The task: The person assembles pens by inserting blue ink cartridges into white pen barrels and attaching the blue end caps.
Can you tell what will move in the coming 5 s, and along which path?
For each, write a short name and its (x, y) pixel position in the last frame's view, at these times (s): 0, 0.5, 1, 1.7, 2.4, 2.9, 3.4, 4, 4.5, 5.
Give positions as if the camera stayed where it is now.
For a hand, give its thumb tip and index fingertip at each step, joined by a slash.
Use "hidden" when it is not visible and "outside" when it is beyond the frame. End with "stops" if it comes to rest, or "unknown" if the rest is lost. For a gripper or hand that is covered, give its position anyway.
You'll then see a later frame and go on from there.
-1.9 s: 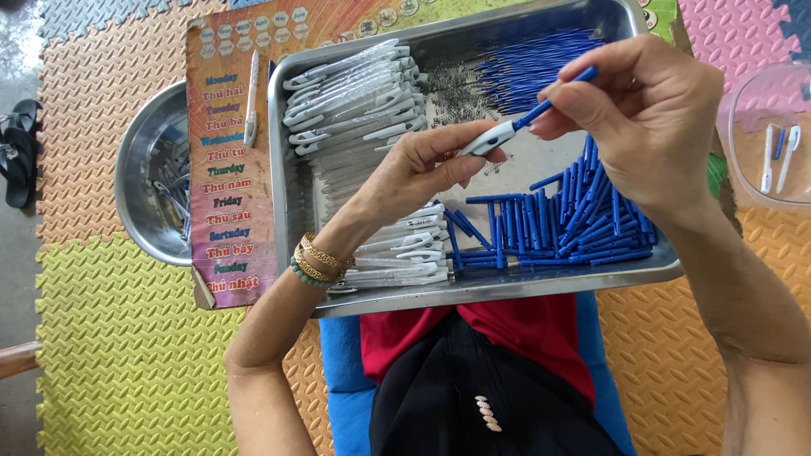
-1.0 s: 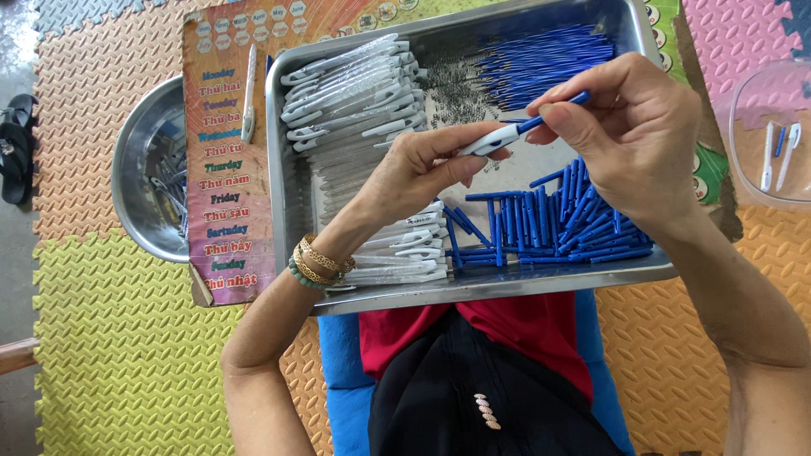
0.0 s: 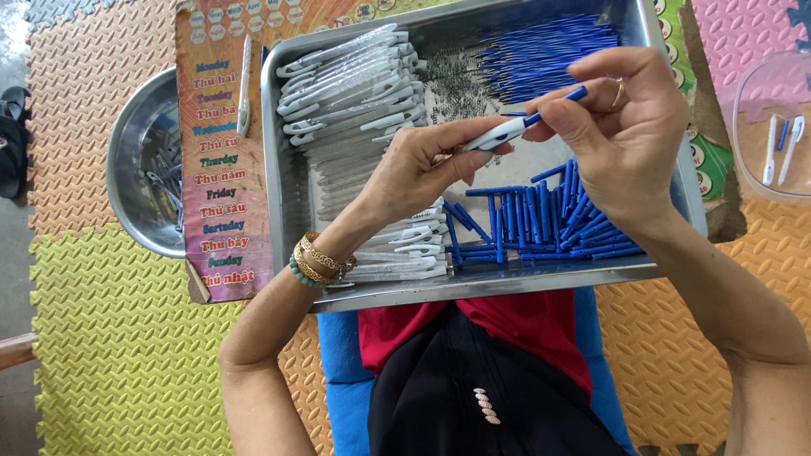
white pen barrel: (488, 138) (489, 138) (365, 95) hidden hidden hidden hidden hidden hidden hidden
blue end cap tube: (554, 108) (531, 121) hidden hidden hidden hidden hidden hidden hidden hidden
thin blue ink cartridge: hidden (520, 112) (520, 112) (544, 118) (562, 130) (561, 130) (559, 123) (558, 120) (547, 131) (520, 132)
left hand: (487, 157)/(508, 115) (487, 159)/(505, 116) (362, 121)/(375, 103) (276, 95)/(241, 53) (512, 130)/(510, 129) (500, 123)/(497, 115) (493, 103)/(494, 103) (507, 111)/(517, 101) (513, 121)/(526, 105) (515, 141)/(532, 92)
right hand: (544, 104)/(576, 72) (544, 134)/(540, 109) (607, 82)/(606, 57) (577, 114)/(571, 112) (577, 138)/(575, 125) (579, 135)/(581, 124) (575, 130)/(575, 118) (578, 123)/(580, 117) (563, 138)/(557, 122) (562, 143)/(529, 126)

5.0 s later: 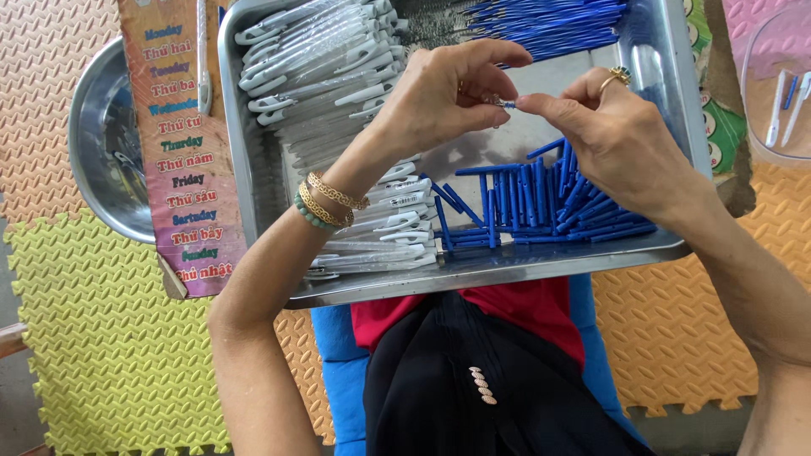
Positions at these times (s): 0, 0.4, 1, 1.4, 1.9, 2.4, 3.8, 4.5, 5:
thin blue ink cartridge: (513, 105) (535, 99) (540, 94) (538, 99) (530, 95) (572, 85) (531, 94) (560, 90) (561, 99)
small metal spring: (498, 103) (506, 85) (513, 81) (514, 87) (513, 90) (518, 89) (505, 75) (544, 66) (544, 80)
left hand: (508, 116)/(527, 58) (524, 117)/(531, 77) (519, 113)/(537, 52) (520, 120)/(537, 67) (514, 121)/(539, 72) (520, 123)/(517, 81) (501, 80)/(504, 52) (510, 156)/(498, 134) (478, 171)/(479, 161)
right hand: (560, 116)/(524, 97) (550, 111)/(525, 90) (553, 106)/(528, 85) (553, 108)/(528, 96) (559, 102)/(546, 89) (505, 111)/(519, 78) (532, 106)/(534, 100) (559, 110)/(547, 93) (561, 118)/(558, 104)

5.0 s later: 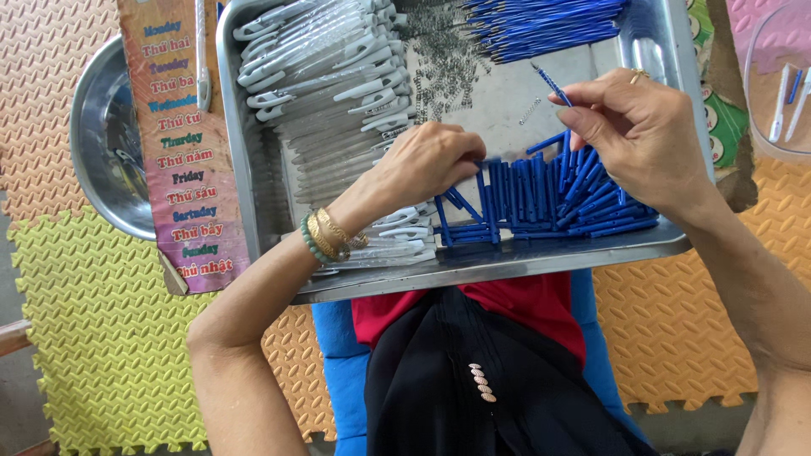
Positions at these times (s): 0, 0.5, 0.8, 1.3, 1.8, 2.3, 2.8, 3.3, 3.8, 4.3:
thin blue ink cartridge: (560, 94) (548, 103) (532, 113) (507, 138) (497, 140) (495, 137) (474, 124) (473, 115) (472, 113) hidden
white pen barrel: hidden hidden hidden (397, 145) (414, 148) (417, 148) (417, 133) (426, 128) (418, 125) (434, 107)
small metal spring: (542, 75) (528, 86) (511, 98) (482, 136) hidden hidden hidden hidden hidden hidden
left hand: (477, 167)/(478, 157) (371, 166)/(366, 141) (361, 158)/(361, 157) (388, 151)/(403, 136) (403, 156)/(415, 139) (406, 156)/(418, 138) (410, 138)/(419, 124) (419, 134)/(428, 118) (413, 131)/(420, 115) (418, 121)/(427, 104)
right hand: (560, 113)/(556, 98) (550, 121)/(544, 108) (539, 128)/(532, 115) (525, 149)/(509, 128) (542, 142)/(521, 128) (555, 122)/(525, 119) (510, 80)/(506, 107) (499, 64)/(513, 98) (507, 97)/(488, 91) (529, 47)/(517, 11)

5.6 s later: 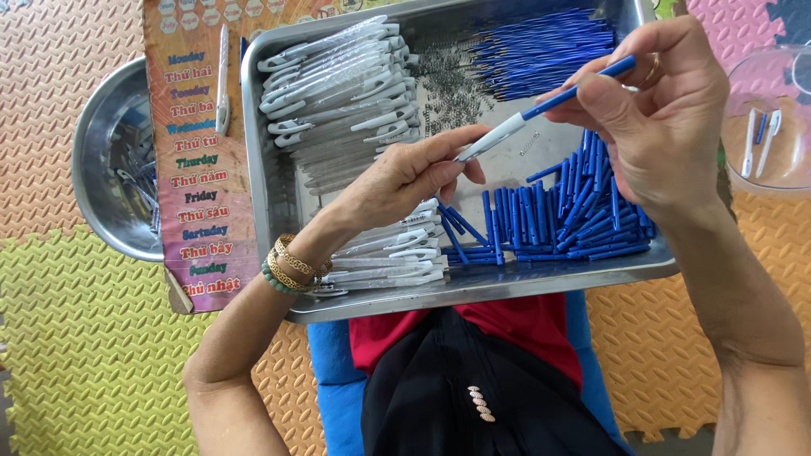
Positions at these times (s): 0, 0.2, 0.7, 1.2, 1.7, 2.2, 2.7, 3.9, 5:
white pen barrel: (479, 146) (479, 147) (474, 144) (478, 147) (480, 149) (481, 148) (485, 148) (490, 145) (500, 127)
blue end cap tube: (578, 89) (571, 98) (570, 92) (562, 95) (553, 108) (533, 121) (540, 120) (542, 120) (551, 94)
left hand: (457, 167)/(487, 126) (457, 168)/(487, 128) (455, 166)/(484, 128) (453, 170)/(486, 133) (458, 170)/(489, 133) (459, 169)/(489, 133) (465, 168)/(495, 130) (468, 167)/(501, 133) (478, 152)/(509, 111)
right hand: (582, 82)/(619, 54) (569, 89)/(596, 46) (579, 79)/(594, 71) (576, 73)/(569, 63) (554, 93)/(557, 88) (540, 105)/(553, 111) (532, 114)/(538, 114) (549, 117)/(547, 109) (565, 106)/(556, 89)

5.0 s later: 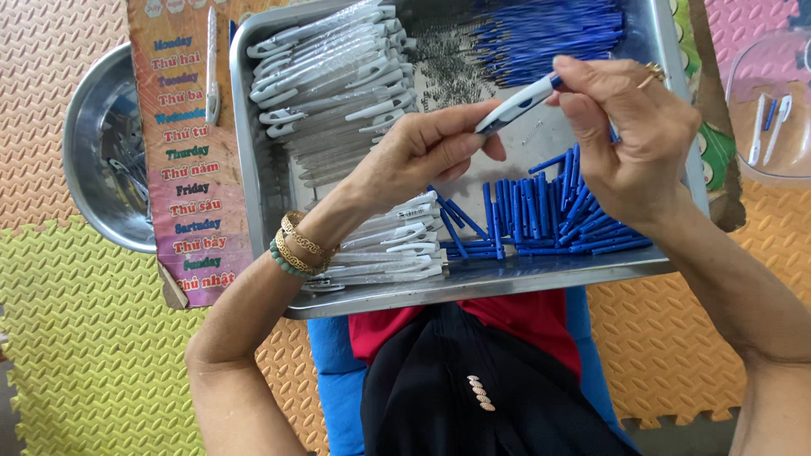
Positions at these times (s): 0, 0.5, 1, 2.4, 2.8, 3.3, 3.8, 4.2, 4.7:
white pen barrel: (501, 117) (501, 123) (504, 129) (481, 124) stops
blue end cap tube: (555, 81) (552, 98) (556, 107) (590, 81) (582, 86) (572, 88) (566, 94) stops
left hand: (478, 143)/(511, 100) (474, 135)/(514, 112) (498, 162)/(523, 132) (480, 151)/(496, 122) (481, 156)/(495, 126) (476, 153)/(490, 120) (479, 154)/(492, 121) (474, 152)/(488, 118) (477, 151)/(488, 125)
right hand: (570, 94)/(561, 76) (559, 86)/(558, 79) (573, 96)/(568, 92) (645, 45)/(641, 53) (623, 47)/(620, 60) (593, 53)/(609, 82) (581, 68)/(591, 78) (580, 67)/(579, 71) (581, 69)/(594, 89)

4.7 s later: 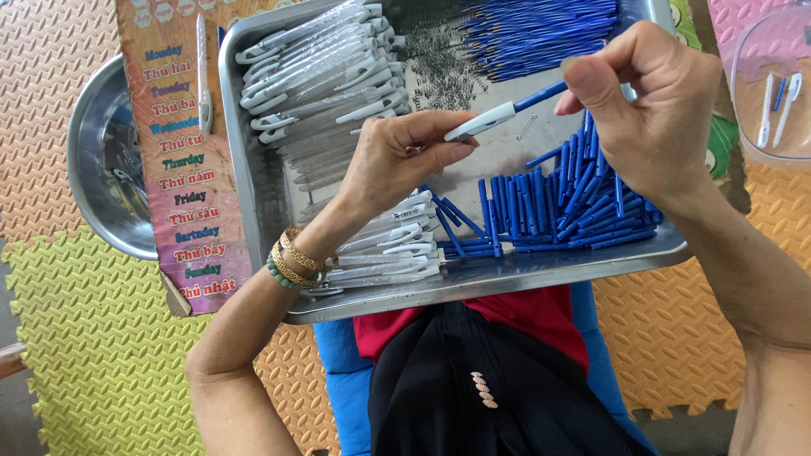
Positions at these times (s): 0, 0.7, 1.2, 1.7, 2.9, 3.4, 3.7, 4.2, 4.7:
white pen barrel: (470, 127) (482, 202) (456, 233) (455, 231) (454, 233) (452, 232) (455, 229) (472, 226) (493, 197)
blue end cap tube: (553, 90) (576, 172) (585, 184) (541, 193) (526, 198) (522, 201) (530, 196) (518, 208) (526, 182)
left hand: (468, 150)/(479, 123) (481, 219)/(509, 179) (453, 254)/(482, 204) (452, 252)/(479, 204) (459, 254)/(484, 204) (455, 252)/(482, 203) (455, 248)/(485, 202) (466, 244)/(501, 199) (483, 211)/(515, 172)
right hand: (569, 63)/(585, 82) (605, 171)/(589, 148) (653, 163)/(643, 162) (580, 172)/(574, 171) (539, 182)/(546, 181) (537, 191)/(545, 185) (551, 179)/(556, 177) (522, 200)/(531, 203) (543, 197)/(531, 178)

